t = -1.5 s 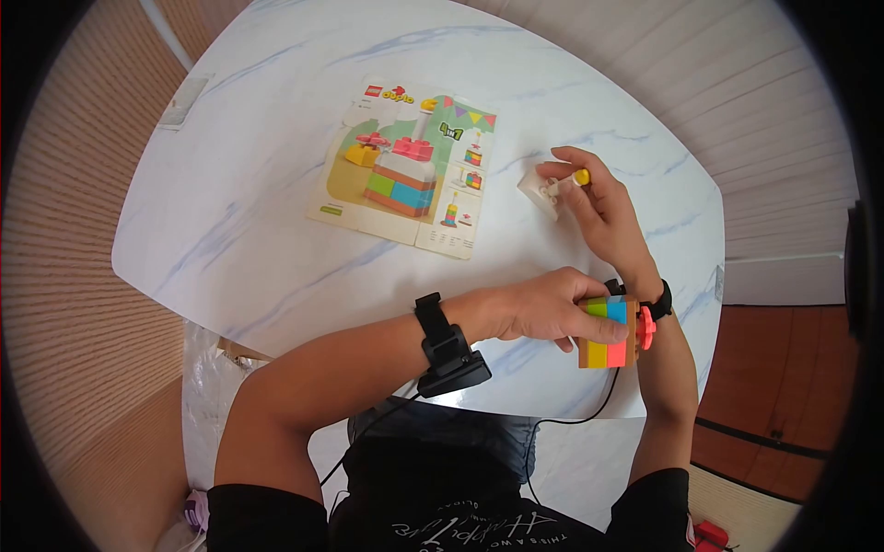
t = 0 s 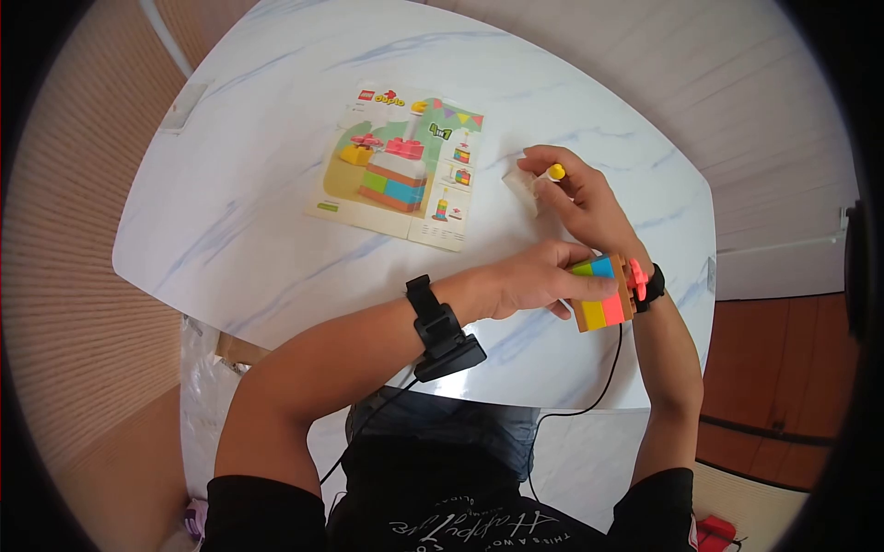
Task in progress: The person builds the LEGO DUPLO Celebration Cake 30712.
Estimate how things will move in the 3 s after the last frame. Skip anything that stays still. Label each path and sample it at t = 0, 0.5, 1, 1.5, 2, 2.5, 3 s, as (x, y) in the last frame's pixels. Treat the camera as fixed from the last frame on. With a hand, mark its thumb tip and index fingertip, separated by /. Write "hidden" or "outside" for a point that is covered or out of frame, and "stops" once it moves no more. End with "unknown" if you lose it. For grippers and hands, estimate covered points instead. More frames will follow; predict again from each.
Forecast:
multicolored DUPLO cake with pink flower: (605, 293) (593, 246) (596, 198) (584, 193) stops
left hand: (614, 281)/(607, 274) (604, 239)/(594, 237) (597, 254)/(582, 249) (595, 257)/(591, 260) unknown
right hand: (543, 180)/(530, 154) (669, 184)/(608, 178) (610, 208)/(616, 174) (590, 205)/(596, 176) (591, 207)/(600, 172) (629, 268)/(647, 223) (528, 467)/(535, 462)

